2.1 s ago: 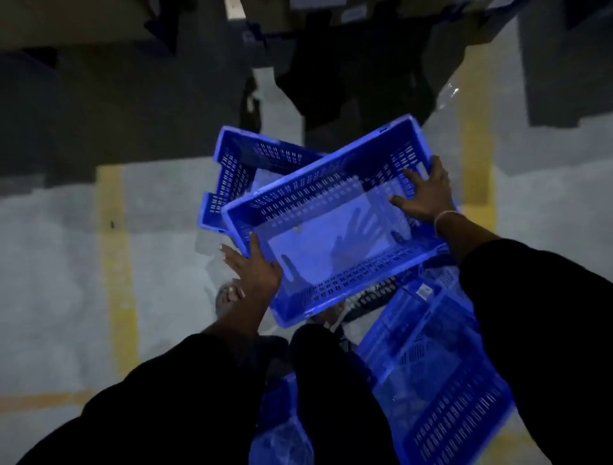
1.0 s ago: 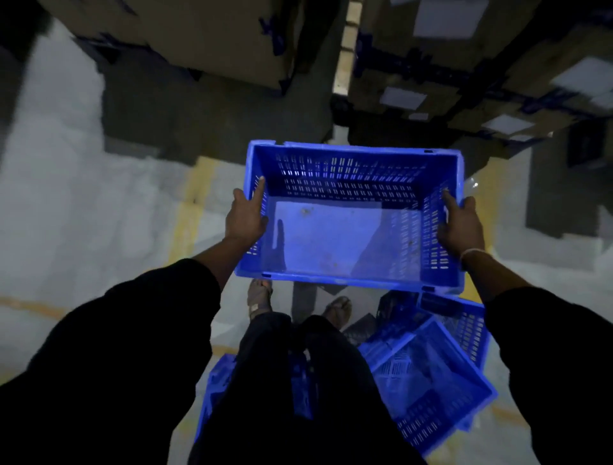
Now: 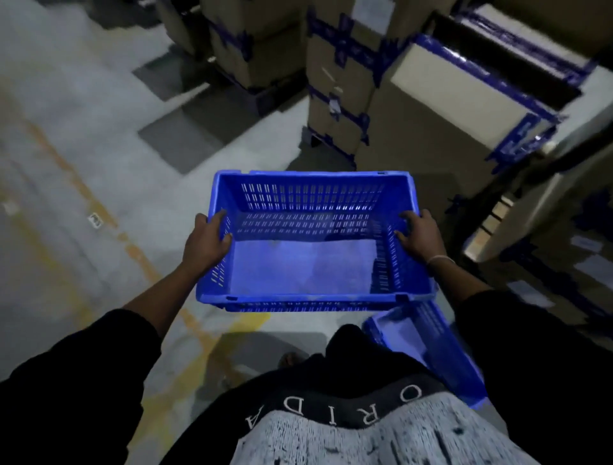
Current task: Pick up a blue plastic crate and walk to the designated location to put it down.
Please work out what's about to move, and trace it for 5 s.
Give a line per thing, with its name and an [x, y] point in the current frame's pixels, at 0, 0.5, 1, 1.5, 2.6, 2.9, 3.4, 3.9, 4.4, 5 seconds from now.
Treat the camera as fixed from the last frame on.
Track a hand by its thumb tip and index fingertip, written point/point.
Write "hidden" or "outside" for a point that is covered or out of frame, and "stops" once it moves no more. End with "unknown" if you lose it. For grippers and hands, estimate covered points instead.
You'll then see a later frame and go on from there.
blue plastic crate with solid bottom: [314, 243] [229, 172] [157, 118] [61, 68] outside outside outside outside outside outside
left hand: [231, 235]/[220, 212] [144, 192]/[127, 175] [75, 154]/[53, 143] outside outside outside outside outside outside outside
right hand: [397, 235]/[402, 218] [303, 137]/[295, 127] [217, 75]/[208, 68] [126, 35]/[121, 29] outside outside outside outside outside outside

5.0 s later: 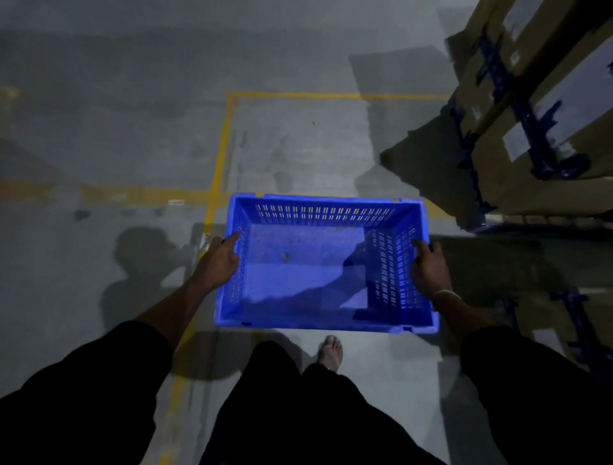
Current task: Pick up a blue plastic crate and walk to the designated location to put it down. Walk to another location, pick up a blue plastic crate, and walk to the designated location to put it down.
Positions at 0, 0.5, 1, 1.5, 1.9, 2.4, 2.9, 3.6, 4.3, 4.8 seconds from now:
blue plastic crate with solid bottom: [328, 263] [318, 208] [319, 209] [322, 208] [323, 210] [320, 210] [320, 210] [320, 210] hidden hidden
left hand: [230, 258]/[235, 236] [249, 204]/[253, 189] [275, 206]/[272, 202] [286, 208]/[281, 198] [290, 215]/[280, 201] [310, 192]/[302, 174] [343, 175]/[342, 150] [383, 287]/[413, 271] outside outside
right hand: [414, 261]/[414, 244] [381, 213]/[383, 200] [363, 212]/[364, 201] [360, 216]/[363, 200] [349, 216]/[363, 204] [351, 200]/[367, 190] [384, 187]/[411, 183] [403, 379]/[434, 416] outside outside

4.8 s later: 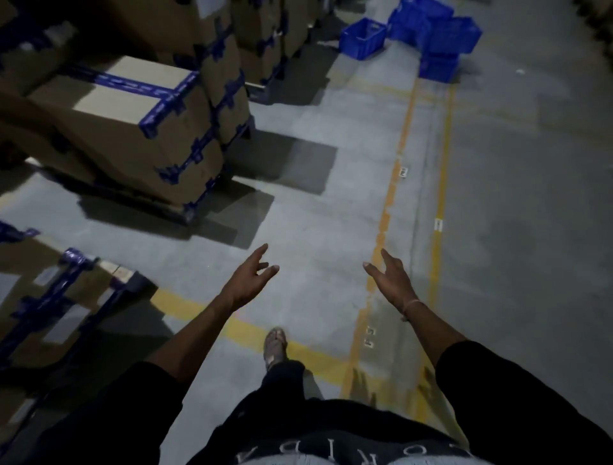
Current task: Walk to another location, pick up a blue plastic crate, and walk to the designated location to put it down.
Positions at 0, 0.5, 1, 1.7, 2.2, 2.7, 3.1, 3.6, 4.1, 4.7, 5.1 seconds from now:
left hand: [278, 266]/[267, 243] [310, 162]/[305, 155] [354, 105]/[349, 103] [369, 47]/[368, 45] [398, 21]/[397, 20] outside outside outside outside outside [444, 8]/[435, 11]
right hand: [365, 261]/[382, 248] [384, 177]/[398, 183] [423, 108]/[430, 121] [426, 56]/[438, 61] [445, 37]/[455, 43] [468, 3]/[478, 6] outside outside outside outside [472, 10]/[475, 12]

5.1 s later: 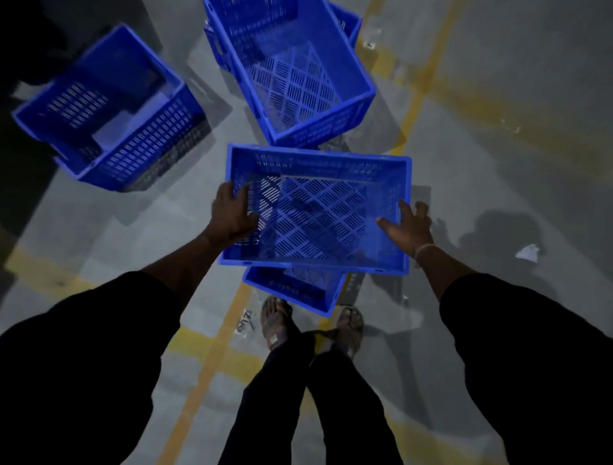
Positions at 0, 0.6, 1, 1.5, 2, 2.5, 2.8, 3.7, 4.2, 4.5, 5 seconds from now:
blue plastic crate with lattice bottom: [317, 210] [319, 213] [318, 225] [288, 268] [142, 428] outside outside outside outside outside hidden
left hand: [261, 212]/[243, 188] [255, 213]/[231, 186] [213, 236]/[194, 191] [47, 388]/outside outside outside outside unknown
right hand: [378, 218]/[401, 203] [380, 223]/[398, 199] [417, 230]/[428, 195] [510, 231]/[501, 161] [342, 273]/[268, 201] outside outside unknown

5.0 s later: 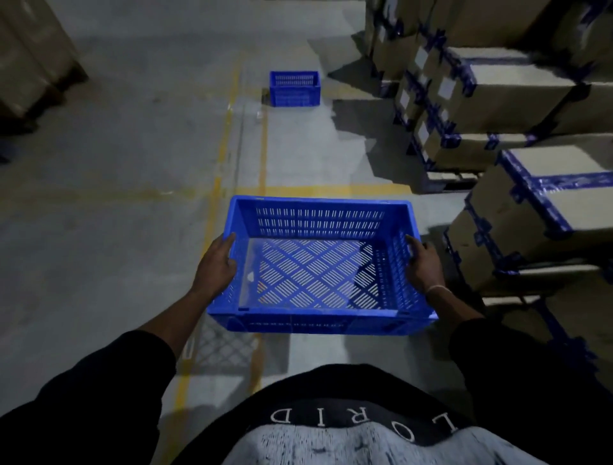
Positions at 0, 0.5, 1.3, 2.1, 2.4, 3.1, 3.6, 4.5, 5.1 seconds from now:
blue plastic crate with lattice bottom: [322, 266] [313, 181] [304, 101] [294, 47] [291, 35] [296, 25] [296, 51] [295, 64] [295, 62]
left hand: [231, 260]/[232, 235] [243, 176]/[242, 159] [252, 90]/[252, 81] [253, 39]/[253, 32] [251, 27]/[252, 21] [263, 17]/[265, 13] [269, 46]/[269, 43] [272, 61]/[271, 58] [274, 62]/[274, 57]
right hand: [415, 260]/[409, 237] [378, 169]/[376, 154] [353, 92]/[351, 85] [333, 39]/[332, 35] [327, 25]/[325, 22] [325, 20]/[325, 17] [320, 46]/[320, 43] [317, 60]/[318, 57] [312, 57]/[317, 54]

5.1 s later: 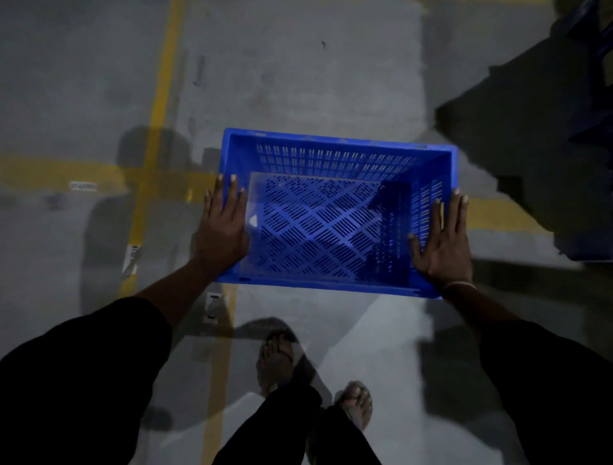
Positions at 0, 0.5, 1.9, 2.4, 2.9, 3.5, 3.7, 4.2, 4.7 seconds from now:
left hand: [243, 227]/[242, 192] [273, 247]/[256, 194] unknown
right hand: [414, 232]/[441, 203] [417, 250]/[446, 210] unknown

